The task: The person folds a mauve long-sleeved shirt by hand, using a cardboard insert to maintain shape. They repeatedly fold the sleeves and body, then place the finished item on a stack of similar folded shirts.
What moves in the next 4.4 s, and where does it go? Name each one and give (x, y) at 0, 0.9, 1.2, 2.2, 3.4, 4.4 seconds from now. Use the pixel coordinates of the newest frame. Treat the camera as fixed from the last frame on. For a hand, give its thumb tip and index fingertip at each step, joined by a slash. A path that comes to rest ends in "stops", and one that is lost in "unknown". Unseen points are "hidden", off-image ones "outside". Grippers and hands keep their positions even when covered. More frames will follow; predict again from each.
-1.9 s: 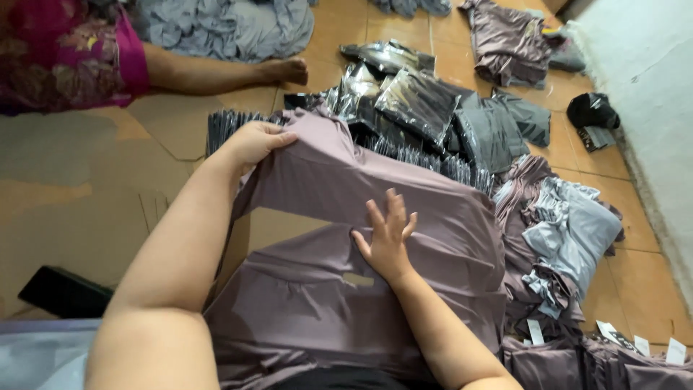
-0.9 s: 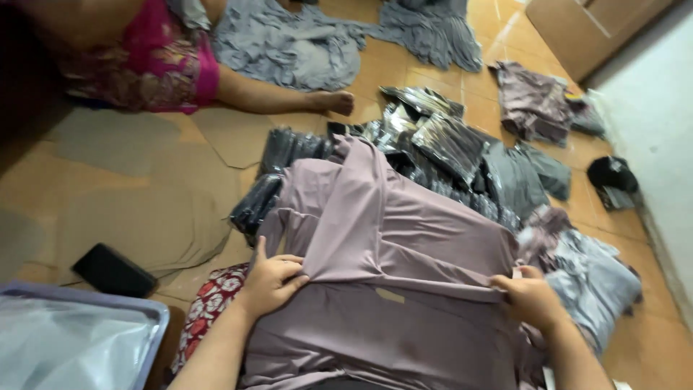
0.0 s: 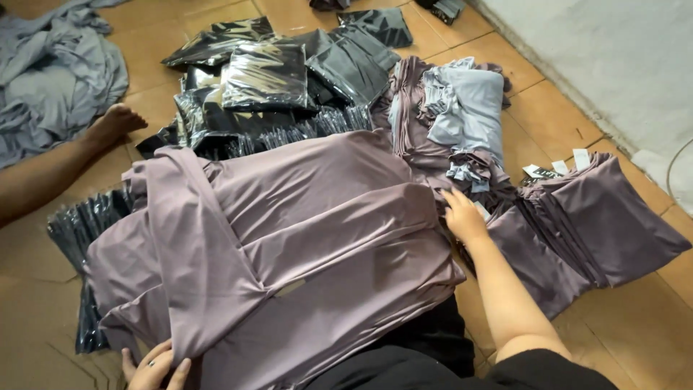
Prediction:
mauve long-sleeved shirt: (265, 255) (239, 276) (233, 286) (275, 293) (282, 273) (284, 270)
left hand: (186, 359)/(187, 352) (195, 359)/(193, 361) (195, 361)/(194, 361) (186, 368)/(194, 358) (323, 321)/(315, 264) (326, 316)/(317, 261)
right hand: (451, 212)/(442, 192) (309, 179)/(307, 179) (184, 192)/(200, 188) unknown

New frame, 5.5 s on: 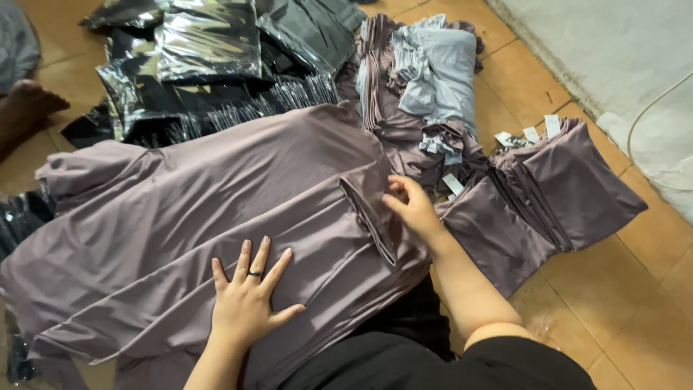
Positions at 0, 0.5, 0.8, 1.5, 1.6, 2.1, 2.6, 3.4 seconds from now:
mauve long-sleeved shirt: (244, 265) (243, 267) (206, 293) outside outside outside (153, 387) (208, 299)
left hand: (304, 309)/(289, 253) (332, 267)/(334, 228) (352, 223)/(345, 210) outside/(106, 356) outside/(94, 358) outside outside (215, 277)/(174, 246)
right hand: (387, 197)/(389, 180) (383, 215)/(379, 195) (341, 276)/(333, 259) (296, 309)/(280, 300) (288, 295)/(275, 276) (270, 270)/(270, 251) (254, 284)/(246, 262) (267, 222)/(264, 181)

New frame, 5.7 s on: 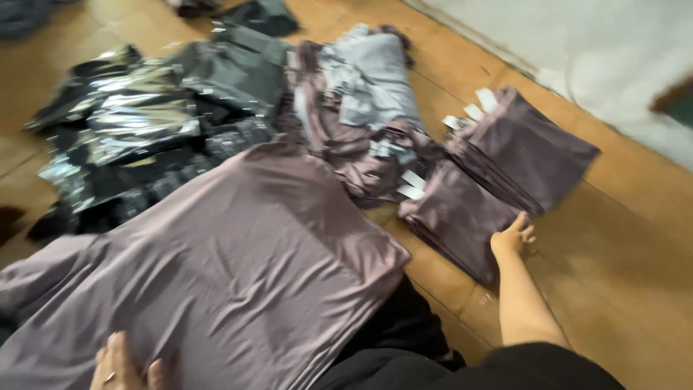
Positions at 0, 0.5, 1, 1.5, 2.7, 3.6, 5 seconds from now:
mauve long-sleeved shirt: (468, 222) (394, 271) stops
mauve long-sleeved shirt: (222, 276) (222, 276) (222, 276) (222, 276) (222, 276) (235, 312) (236, 282)
brown cardboard insert: outside outside outside outside outside (91, 374) (111, 363)
left hand: (155, 360)/(119, 335) outside/(75, 389) outside outside outside outside unknown
right hand: (493, 230)/(518, 214) (319, 196)/(318, 173) (229, 218)/(226, 181) (227, 217)/(225, 178) (210, 294)/(176, 267) (184, 374)/outside outside

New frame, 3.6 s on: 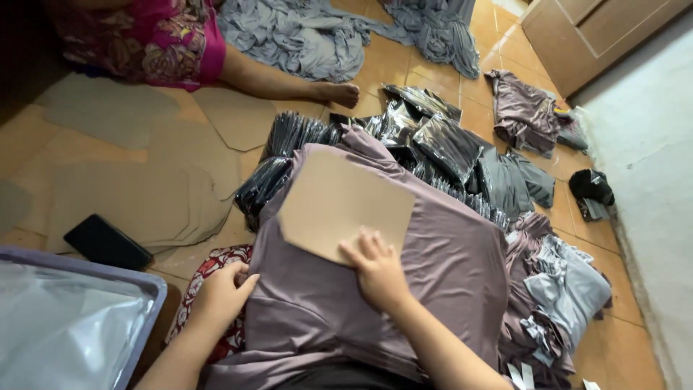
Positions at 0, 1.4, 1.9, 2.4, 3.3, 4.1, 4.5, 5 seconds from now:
mauve long-sleeved shirt: (379, 276) (385, 265) (380, 266) (393, 276) (374, 248) (365, 248) (365, 273) (354, 285)
right hand: (363, 266)/(345, 245) (342, 328)/(329, 302) (341, 323)/(326, 300) (412, 334)/(415, 314) (502, 311)/(504, 305) (507, 325)/(510, 312) (548, 327)/(540, 330) (503, 323)/(506, 303)

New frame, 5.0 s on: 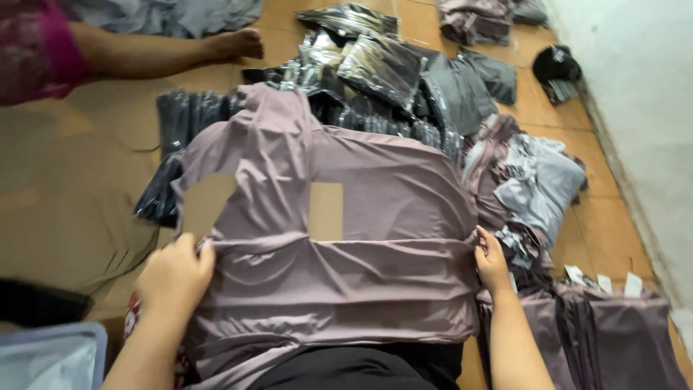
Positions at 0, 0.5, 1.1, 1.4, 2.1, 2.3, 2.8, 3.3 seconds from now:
mauve long-sleeved shirt: (330, 249) (337, 243) (328, 247) (322, 245) (297, 235) (298, 241) (307, 247) (330, 233)
brown cardboard insert: (312, 211) (312, 211) (305, 209) (295, 216) (212, 214) stops
left hand: (209, 248)/(192, 254) (225, 206)/(215, 207) (303, 273)/(310, 256) (263, 230)/(268, 211) (264, 237)/(231, 181) (249, 229)/(225, 179) (218, 219)/(229, 213) (225, 222)/(237, 226)
right hand: (478, 248)/(478, 227) (497, 236)/(498, 226) (343, 184)/(337, 172) (330, 192)/(328, 183) (309, 80)/(313, 77) outside (493, 90)/(476, 86) (484, 235)/(461, 236)

